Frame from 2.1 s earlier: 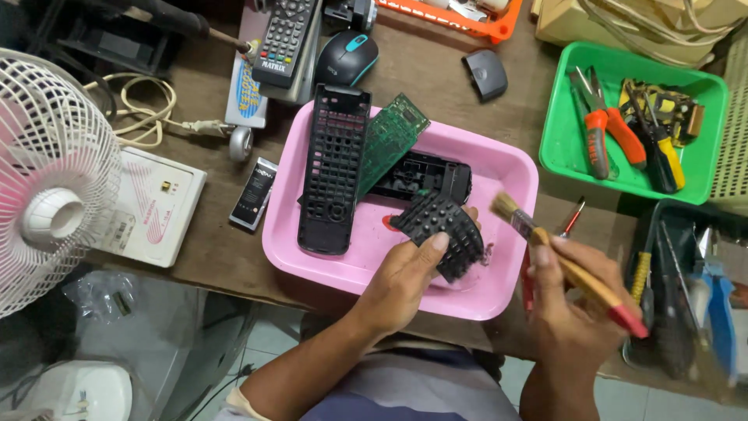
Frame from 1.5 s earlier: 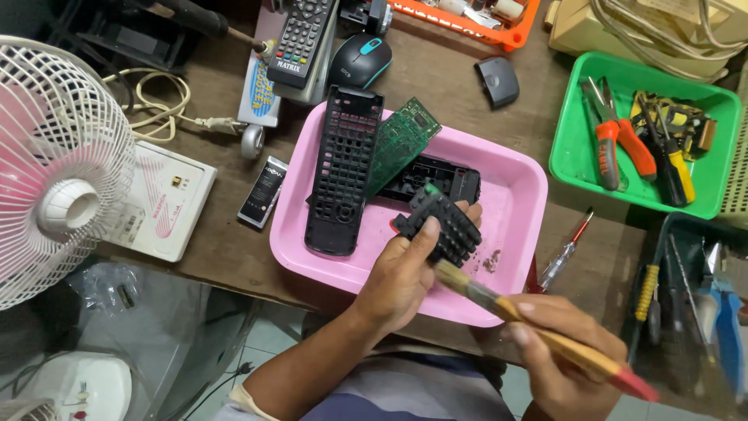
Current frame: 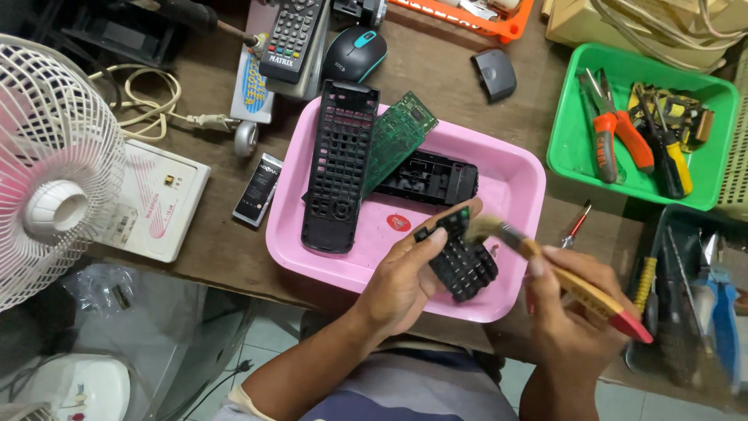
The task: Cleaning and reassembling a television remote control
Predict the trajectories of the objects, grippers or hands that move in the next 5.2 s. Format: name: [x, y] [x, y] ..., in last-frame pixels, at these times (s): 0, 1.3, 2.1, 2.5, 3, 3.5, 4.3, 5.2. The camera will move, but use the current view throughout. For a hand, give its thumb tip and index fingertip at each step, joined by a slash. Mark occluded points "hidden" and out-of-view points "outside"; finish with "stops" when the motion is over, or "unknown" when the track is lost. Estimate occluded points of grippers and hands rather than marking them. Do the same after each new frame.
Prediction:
wooden paintbrush with red tip: [561, 278] [550, 268] [526, 295] [589, 269] [567, 262] [629, 268] [519, 269] [515, 268]
left hand: [445, 232]/[477, 204] [446, 233]/[470, 202] [453, 233]/[480, 224] [453, 238]/[474, 232] [458, 240]/[480, 231] [454, 235]/[451, 238] [473, 258]/[482, 257] [469, 258]/[480, 260]
right hand: [539, 256]/[552, 252] [522, 247]/[533, 242] [492, 288]/[491, 268] [552, 245]/[560, 237] [535, 243]/[547, 236] [594, 247]/[598, 249] [493, 268]/[487, 263] [490, 272]/[495, 264]

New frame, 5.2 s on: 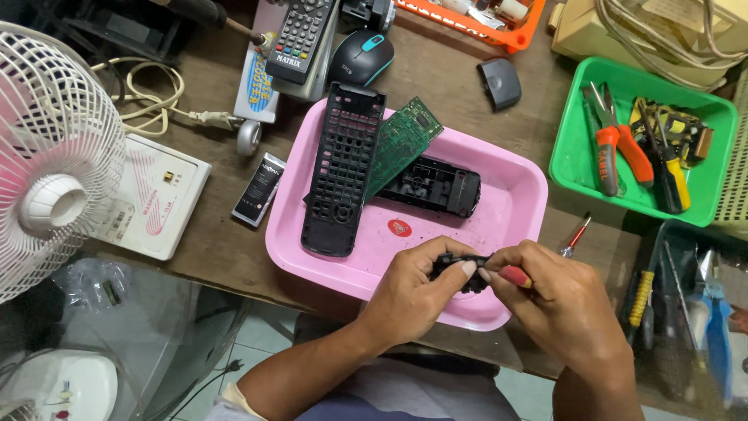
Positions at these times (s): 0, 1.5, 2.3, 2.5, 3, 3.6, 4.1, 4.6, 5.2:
black rubber keypad: [464, 270] [466, 271] [489, 272] [488, 271] [478, 264] [494, 269] [579, 293] [545, 280] [583, 272]
wooden paintbrush with red tip: [517, 277] [532, 277] [566, 261] [650, 298] [656, 299] [611, 300] [576, 327] [539, 356] [539, 356]
left hand: [471, 266]/[481, 268] [480, 271]/[490, 267] [476, 269]/[492, 254] [473, 265]/[491, 251] [461, 258]/[476, 243] [477, 259]/[492, 242] [569, 284]/[595, 270] [415, 199]/[396, 156] [376, 198]/[339, 146]
right hand: [491, 280]/[496, 272] [499, 267]/[487, 267] [529, 241]/[535, 271] [657, 284]/[623, 237] [631, 264]/[605, 261] [576, 281]/[584, 272] [575, 312]/[585, 263] [585, 287]/[579, 282] [623, 283]/[594, 267]

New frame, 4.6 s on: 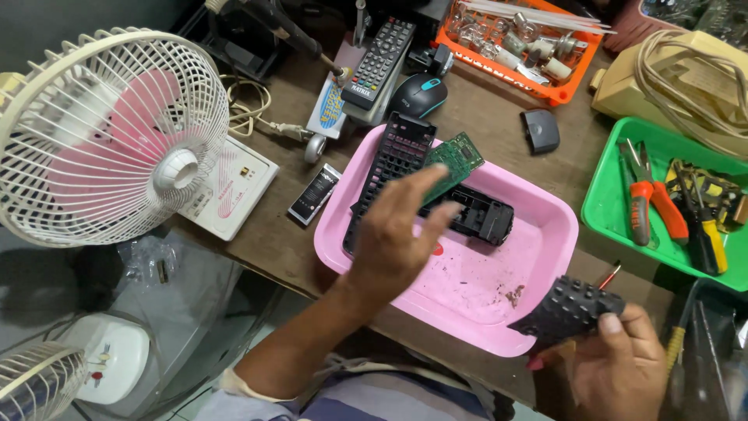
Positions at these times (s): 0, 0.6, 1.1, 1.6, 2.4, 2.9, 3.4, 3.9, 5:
black rubber keypad: [568, 310] [607, 309] [599, 326] [586, 325] [569, 318] [565, 315] [569, 251] [492, 239] [505, 273]
black Sony remote front shell: [388, 171] [394, 172] [403, 177] [419, 204] [429, 215] [453, 244] [493, 257] [490, 257] [502, 278]
left hand: [454, 207]/[443, 169] [415, 213]/[391, 161] [421, 207]/[372, 138] [390, 195]/[447, 194] [399, 204]/[462, 207] [456, 232]/[470, 207] [483, 241]/[493, 233] [473, 239]/[488, 225] [486, 258]/[506, 245]
right hand: [607, 321]/[602, 316] [647, 323]/[619, 305] [648, 342]/[621, 323] [627, 338]/[610, 310] [604, 334]/[586, 325] [593, 336]/[583, 320] [560, 283]/[573, 261] [469, 293]/[485, 265] [544, 230]/[549, 233]

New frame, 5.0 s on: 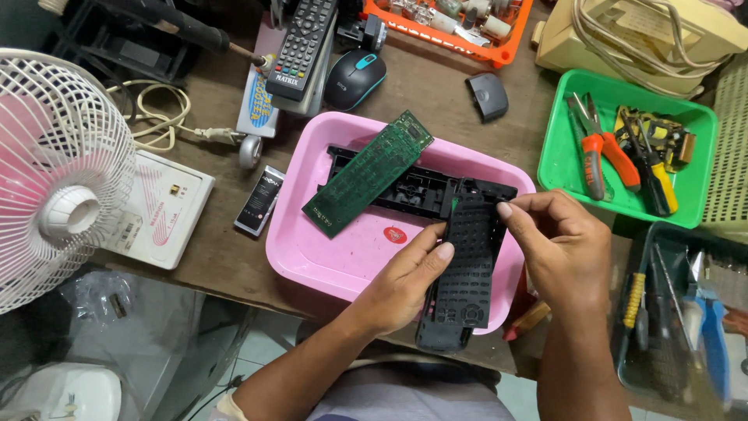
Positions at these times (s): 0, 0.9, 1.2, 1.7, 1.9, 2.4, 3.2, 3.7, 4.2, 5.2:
black rubber keypad: [470, 257] [464, 256] [463, 260] [465, 265] [459, 258] [493, 184] [497, 177] [494, 179] [490, 180] [486, 181]
black Sony remote front shell: [467, 264] [463, 264] [462, 267] [463, 274] [457, 266] [491, 194] [495, 184] [492, 187] [488, 189] [486, 189]
left hand: [448, 247]/[467, 227] [451, 253]/[462, 233] [460, 264]/[462, 234] [462, 265]/[466, 238] [458, 255]/[461, 226] [493, 185]/[498, 164] [460, 220]/[468, 171] [459, 218]/[468, 181] [460, 213]/[469, 189] [467, 243]/[465, 185]
right hand: [503, 207]/[508, 209] [509, 203]/[528, 194] [503, 217]/[507, 196] [495, 221]/[497, 203] [495, 224]/[495, 193] [514, 205]/[524, 179] [488, 223]/[507, 170] [485, 227]/[504, 173] [483, 229]/[501, 176] [477, 243]/[494, 170]

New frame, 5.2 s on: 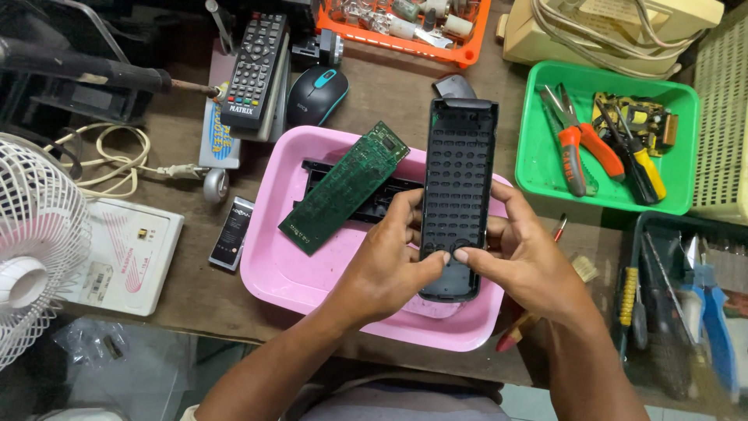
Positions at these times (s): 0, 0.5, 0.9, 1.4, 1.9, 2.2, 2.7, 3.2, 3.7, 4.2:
black rubber keypad: [457, 191] [461, 189] [465, 174] [448, 191] [430, 208] [431, 210] [432, 213] [433, 212] [434, 214] [427, 210]
black Sony remote front shell: [457, 199] [461, 198] [458, 193] [443, 182] [431, 215] [432, 219] [433, 220] [434, 219] [435, 223] [428, 217]
left hand: [443, 257]/[436, 197] [437, 223]/[406, 160] [482, 203]/[458, 147] [436, 211]/[443, 172] [401, 192]/[405, 156] [401, 193]/[407, 160] [402, 187]/[410, 162] [400, 189]/[409, 165] [401, 188]/[410, 166] [412, 253]/[418, 210]
right hand: [454, 256]/[465, 177] [459, 253]/[475, 178] [455, 257]/[472, 185] [426, 295]/[442, 210] [457, 254]/[432, 230] [459, 254]/[438, 241] [455, 253]/[435, 243] [461, 253]/[437, 233] [464, 251]/[437, 228] [457, 248]/[435, 231]

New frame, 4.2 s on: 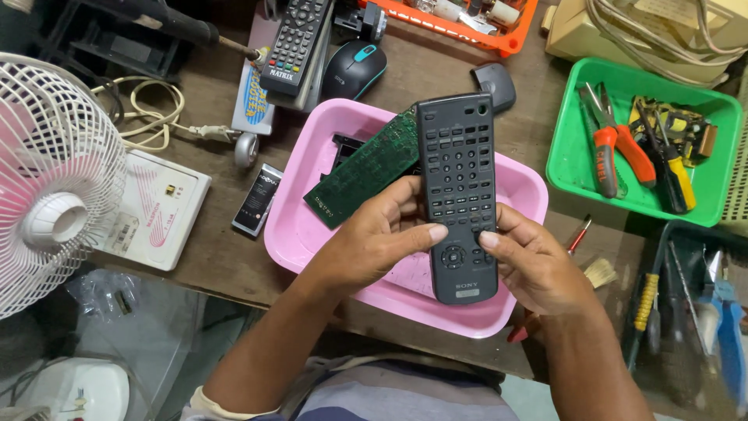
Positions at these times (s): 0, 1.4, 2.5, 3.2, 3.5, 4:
black rubber keypad: [459, 192] [449, 197] [447, 200] [451, 192] [448, 191] [444, 189]
black Sony remote front shell: [459, 199] [449, 204] [448, 206] [450, 201] [447, 199] [443, 201]
left hand: [442, 231]/[451, 191] [435, 231]/[439, 194] [435, 234]/[439, 198] [432, 216]/[445, 175] [442, 224]/[451, 185] [442, 227]/[445, 197]
right hand: [483, 233]/[463, 214] [458, 256]/[452, 222] [456, 254]/[448, 209] [441, 261]/[472, 174] [455, 257]/[465, 183] [442, 265]/[460, 183]

